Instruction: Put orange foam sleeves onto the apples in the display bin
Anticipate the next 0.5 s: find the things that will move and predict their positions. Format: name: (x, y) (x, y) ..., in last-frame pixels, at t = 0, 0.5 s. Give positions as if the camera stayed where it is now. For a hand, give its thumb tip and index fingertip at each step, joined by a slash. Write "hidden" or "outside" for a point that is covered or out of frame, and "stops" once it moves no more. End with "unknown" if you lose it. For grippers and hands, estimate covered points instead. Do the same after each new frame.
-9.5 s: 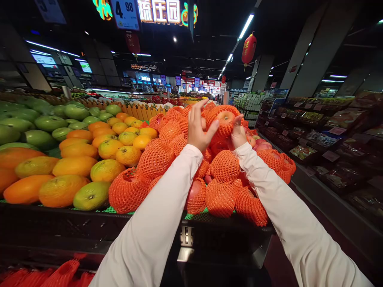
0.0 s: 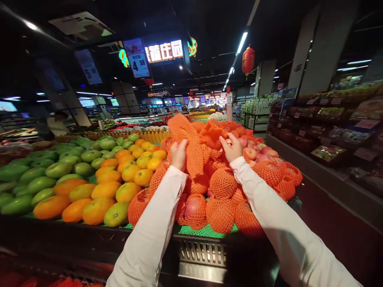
bunch of orange foam sleeves: (189, 142) (178, 137)
orange foam sleeve: (217, 132) (231, 132)
left hand: (186, 139)/(185, 142) (192, 154)/(193, 145)
right hand: (219, 137)/(220, 137) (236, 138)/(238, 125)

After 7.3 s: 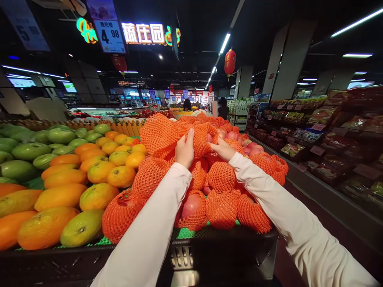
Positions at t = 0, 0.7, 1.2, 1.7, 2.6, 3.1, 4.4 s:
bunch of orange foam sleeves: (162, 136) (162, 136) (162, 136) (162, 136) (174, 131) (183, 133) (174, 136)
orange foam sleeve: (202, 139) (210, 139) (210, 141) (211, 137) (206, 152) (207, 157) (207, 157)
left hand: (193, 129)/(196, 137) (201, 131)/(197, 126) (204, 132)/(202, 133) (203, 132)/(202, 144) (182, 133)/(173, 120) (189, 135)/(194, 132) (186, 138)/(189, 134)
right hand: (200, 142)/(201, 135) (221, 124)/(215, 133) unknown

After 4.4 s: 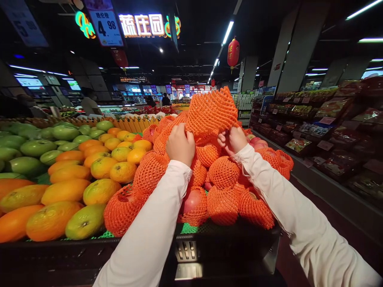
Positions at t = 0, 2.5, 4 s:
pale yellow-red apple: hidden (220, 120) (211, 130)
left hand: (186, 133)/(189, 129) (203, 134)/(202, 132) (218, 144)/(200, 115)
right hand: (221, 117)/(223, 129) (214, 124)/(229, 116) unknown

